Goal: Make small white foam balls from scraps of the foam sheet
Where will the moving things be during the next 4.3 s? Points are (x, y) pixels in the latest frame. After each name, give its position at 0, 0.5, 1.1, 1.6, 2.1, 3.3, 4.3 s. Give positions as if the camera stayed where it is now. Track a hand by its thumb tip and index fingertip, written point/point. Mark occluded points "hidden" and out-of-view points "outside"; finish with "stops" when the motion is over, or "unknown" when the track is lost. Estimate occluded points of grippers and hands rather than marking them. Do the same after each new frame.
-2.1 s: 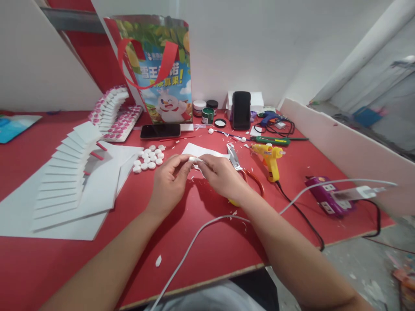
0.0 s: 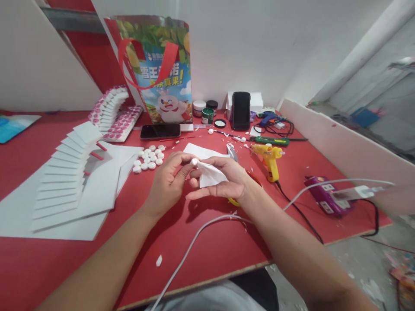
white foam scrap with rounded tip: (209, 174) (206, 169) (198, 163) (197, 159) (195, 161) (192, 161) (196, 162)
left hand: (194, 162)/(197, 163) (192, 161)/(196, 162) (194, 161)/(194, 160) (193, 164)/(198, 159) (192, 162)/(196, 161) (194, 162)/(191, 154) (195, 163)/(200, 160)

